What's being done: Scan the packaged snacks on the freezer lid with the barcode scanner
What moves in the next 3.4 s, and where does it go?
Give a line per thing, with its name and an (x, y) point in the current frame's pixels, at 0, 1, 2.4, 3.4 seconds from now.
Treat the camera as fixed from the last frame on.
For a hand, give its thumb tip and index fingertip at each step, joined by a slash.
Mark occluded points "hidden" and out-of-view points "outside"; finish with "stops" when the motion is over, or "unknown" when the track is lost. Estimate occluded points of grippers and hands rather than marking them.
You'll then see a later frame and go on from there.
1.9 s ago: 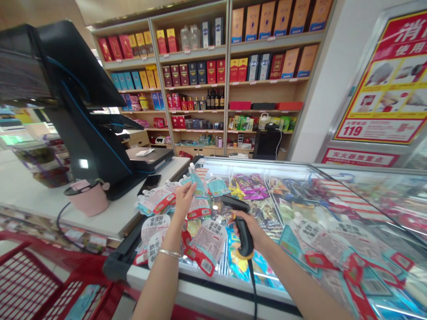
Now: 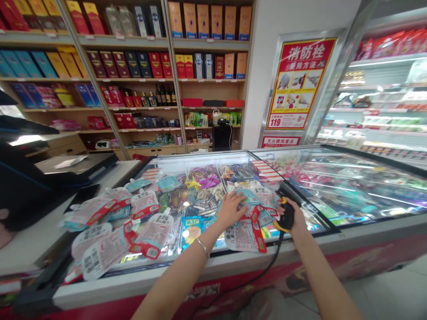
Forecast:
black and yellow barcode scanner: (288, 211) (216, 185) (171, 219) (169, 219)
teal spouted snack pouch: (249, 197) (236, 195) stops
pink and red spouted snack pouch: (145, 204) (145, 204) (137, 197) (130, 196)
left hand: (247, 207)/(248, 199) (125, 173)/(129, 168) (134, 188)/(133, 188) (124, 186)/(125, 187)
right hand: (284, 199)/(284, 200) (212, 174)/(212, 176) (163, 205)/(162, 211) (161, 207)/(160, 211)

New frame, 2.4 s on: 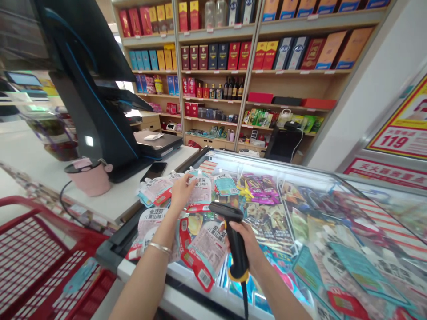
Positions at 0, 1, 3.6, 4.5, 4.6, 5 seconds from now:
black and yellow barcode scanner: (236, 244) (234, 244) hidden (216, 240) stops
pink and red spouted snack pouch: (199, 193) (195, 189) hidden (352, 262) stops
pink and red spouted snack pouch: (159, 189) (159, 189) (159, 189) (174, 192) (174, 193) (178, 191)
left hand: (196, 178)/(194, 178) (188, 174)/(188, 174) (220, 172)/(216, 164) (171, 181)/(158, 170) (174, 181)/(168, 167) (179, 178)/(174, 165)

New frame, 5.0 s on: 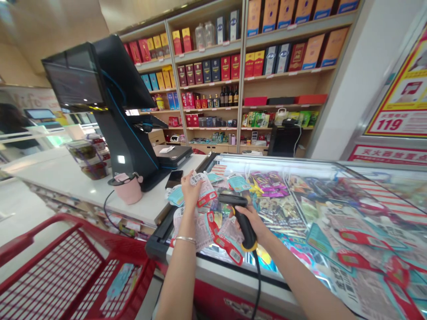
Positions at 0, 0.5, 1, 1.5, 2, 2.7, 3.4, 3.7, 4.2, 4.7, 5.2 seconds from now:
black and yellow barcode scanner: (243, 222) (243, 222) (269, 212) outside outside outside (362, 214) (275, 205) (261, 222) (262, 222) (265, 219)
pink and red spouted snack pouch: (204, 189) (205, 189) (212, 187) (307, 200) (360, 231) stops
pink and red spouted snack pouch: hidden hidden hidden (203, 187) (203, 187) (203, 187) (203, 187) (203, 187) (204, 184) (218, 180) (218, 181)
left hand: (200, 180)/(194, 170) (200, 180)/(193, 171) (209, 176)/(201, 167) (299, 183)/(286, 169) (357, 221)/(349, 210) (357, 224)/(349, 210) (229, 171)/(230, 168) (198, 176)/(194, 172) (202, 183)/(194, 174) (213, 176)/(210, 167) (213, 176)/(212, 170)
right hand: (235, 206)/(232, 209) (235, 206)/(232, 210) (264, 195)/(252, 196) outside/(409, 206) outside outside (366, 196)/(340, 192) (273, 189)/(262, 192) (256, 204)/(245, 209) (255, 203)/(246, 207) (259, 200)/(249, 204)

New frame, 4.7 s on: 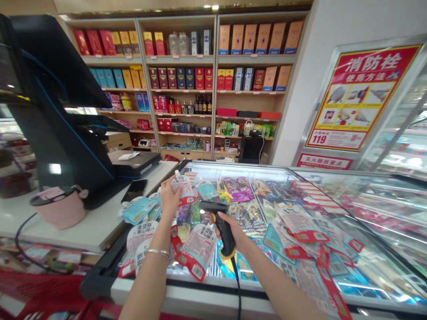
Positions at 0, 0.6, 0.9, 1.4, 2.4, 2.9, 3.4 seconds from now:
black and yellow barcode scanner: (225, 231) (227, 228) (279, 221) (384, 259) (370, 244) (240, 215) (228, 228)
pink and red spouted snack pouch: (183, 190) (184, 191) (210, 190) (304, 222) (297, 223) stops
left hand: (180, 186)/(176, 176) (179, 186)/(178, 179) (205, 182)/(204, 176) (300, 214)/(293, 203) (249, 188)/(239, 168) (178, 192)/(178, 189) (180, 195)/(184, 189)
right hand: (218, 212)/(210, 216) (222, 209)/(214, 213) (278, 202)/(264, 204) (386, 244)/(367, 242) (374, 227)/(352, 222) (239, 199)/(230, 204) (226, 211)/(217, 215)

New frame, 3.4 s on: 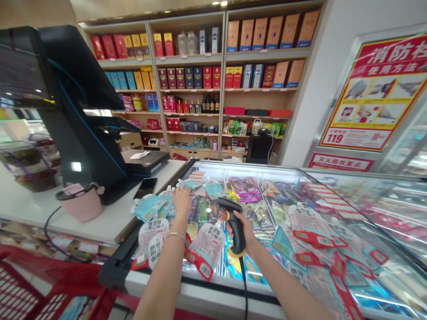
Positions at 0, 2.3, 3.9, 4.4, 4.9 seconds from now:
black and yellow barcode scanner: (236, 228) (241, 225) hidden (408, 273) (400, 273)
teal spouted snack pouch: (190, 185) (201, 190) (225, 180) (319, 218) (322, 214)
left hand: (188, 193)/(192, 188) (198, 192)/(196, 191) (216, 181)/(216, 181) (296, 205)/(291, 196) (313, 226)/(307, 212)

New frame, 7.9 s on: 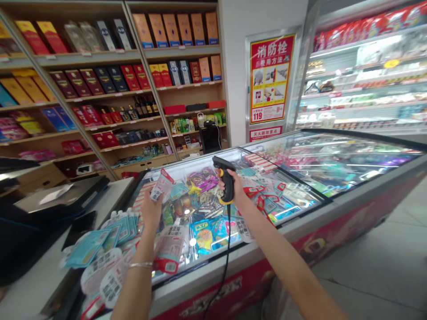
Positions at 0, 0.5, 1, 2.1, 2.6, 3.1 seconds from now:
black and yellow barcode scanner: (228, 182) (282, 185) (288, 186) (208, 205) stops
pink and red spouted snack pouch: (161, 186) (233, 173) (251, 176) (240, 181) stops
left hand: (164, 194)/(156, 188) (229, 177)/(221, 171) (240, 183)/(238, 177) (171, 198)/(169, 203) (167, 197)/(167, 200) (170, 198)/(167, 193)
right hand: (228, 171)/(220, 172) (283, 175)/(276, 174) (289, 178)/(284, 178) (205, 192)/(200, 196) stops

